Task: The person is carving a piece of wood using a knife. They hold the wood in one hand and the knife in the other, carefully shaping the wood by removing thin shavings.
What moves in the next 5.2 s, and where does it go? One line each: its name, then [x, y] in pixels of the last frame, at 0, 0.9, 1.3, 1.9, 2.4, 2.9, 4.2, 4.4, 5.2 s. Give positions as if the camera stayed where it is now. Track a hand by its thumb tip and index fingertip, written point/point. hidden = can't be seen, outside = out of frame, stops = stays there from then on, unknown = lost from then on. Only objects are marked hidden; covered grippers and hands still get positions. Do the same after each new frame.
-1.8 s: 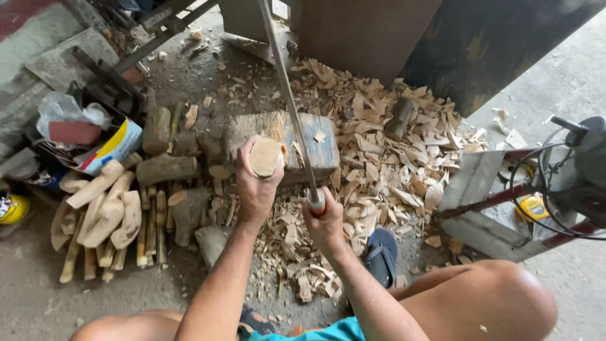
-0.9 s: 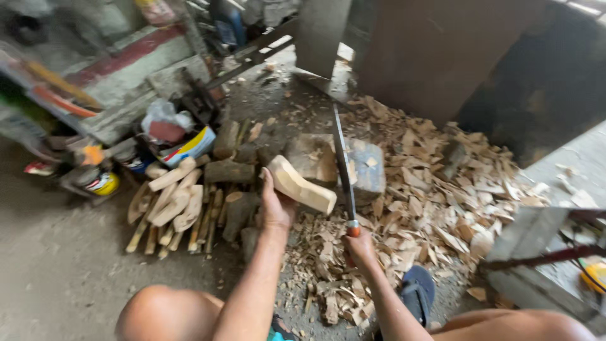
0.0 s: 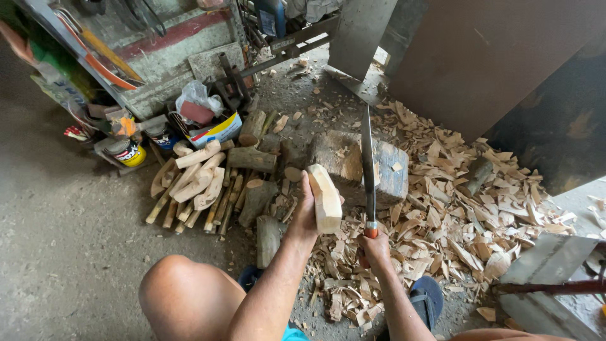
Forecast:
machete with orange handle: [369, 180] [373, 180] [373, 159] [392, 117] [358, 161] [366, 168] [481, 113] [347, 142] [348, 148]
pale partly carved wood piece: [325, 199] [341, 155] [343, 151] [339, 154] [345, 151] [353, 153] [342, 149] [337, 146] [333, 142]
left hand: [300, 177]/[329, 177] [334, 160]/[325, 126] [345, 165]/[336, 126] [325, 143]/[328, 144] [337, 142]/[336, 144] [341, 129]/[341, 138] [322, 115]/[329, 125] [323, 116]/[329, 126] [321, 125]/[325, 136]
right hand: [358, 237]/[364, 237] [364, 239]/[370, 234] [362, 224]/[368, 222] [375, 224]/[379, 222] [348, 228]/[355, 227] [350, 228]/[357, 223] [391, 193]/[391, 203] [352, 202]/[352, 198] [345, 224]/[350, 217]

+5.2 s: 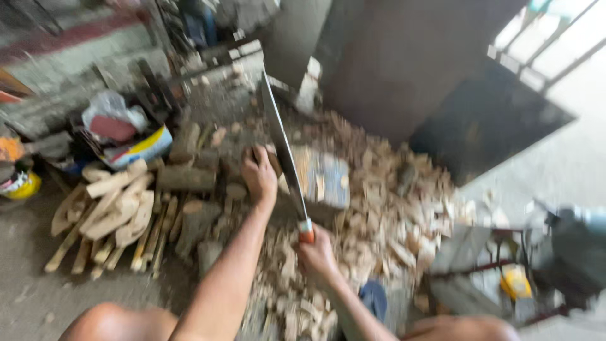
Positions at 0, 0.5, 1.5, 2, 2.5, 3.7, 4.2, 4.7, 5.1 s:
machete with orange handle: [289, 169] [294, 174] [305, 200] [295, 171] [332, 135] [292, 168] [296, 183] [292, 172] [430, 127]
pale partly carved wood piece: [273, 164] [275, 166] [286, 180] [285, 168] [286, 163] [279, 164] [281, 174] [280, 169] [284, 173]
left hand: [259, 148]/[265, 158] [258, 145]/[266, 153] [266, 144]/[270, 155] [276, 144]/[272, 158] [268, 138]/[270, 149] [264, 135]/[267, 144] [265, 136]/[264, 148] [264, 143]/[265, 155] [267, 152]/[266, 164]
right hand: [294, 245]/[298, 238] [296, 243]/[298, 236] [295, 253]/[300, 248] [297, 233]/[301, 228] [313, 222]/[316, 221] [298, 242]/[302, 231] [294, 246]/[299, 236] [293, 241]/[296, 232] [323, 210]/[324, 209]

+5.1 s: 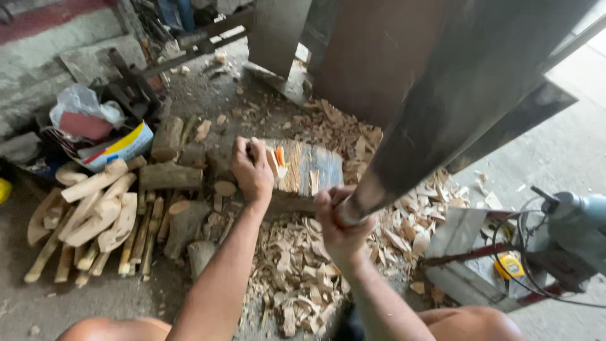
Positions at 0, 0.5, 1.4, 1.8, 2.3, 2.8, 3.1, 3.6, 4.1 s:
machete with orange handle: [436, 118] [287, 158] [292, 168] [495, 131] [297, 183] [287, 175] [286, 191] [324, 173] [300, 183]
pale partly carved wood piece: [274, 165] [273, 167] [281, 175] [274, 169] [289, 185] [284, 188] [275, 194] [280, 162] [273, 173]
left hand: [255, 142]/[254, 155] [265, 150]/[261, 154] [278, 158]/[277, 163] [273, 155]/[273, 164] [288, 164]/[286, 170] [273, 195]/[265, 181] [268, 177]/[270, 175] [286, 179]/[271, 144] [282, 181]/[276, 152]
right hand: [316, 207]/[318, 207] [281, 233]/[288, 227] [287, 243]/[293, 234] [333, 209]/[340, 207] [278, 248]/[287, 240] [288, 253]/[291, 242] [291, 266]/[294, 255] [315, 257]/[325, 257] [305, 259]/[307, 245]

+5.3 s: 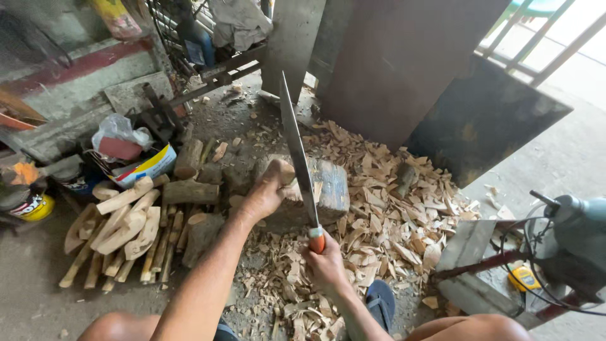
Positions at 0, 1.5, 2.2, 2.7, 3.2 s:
machete with orange handle: [303, 175] [296, 185] [289, 174] [389, 136] [359, 126]
pale partly carved wood piece: [286, 178] [286, 180] [273, 171] [275, 177] [272, 176]
left hand: [293, 188]/[291, 170] [291, 187]/[283, 170] [279, 181]/[263, 159] stops
right hand: [301, 248]/[307, 242] [310, 245]/[315, 234] [302, 236]/[304, 232] [316, 227]/[316, 224] [322, 216]/[326, 223]

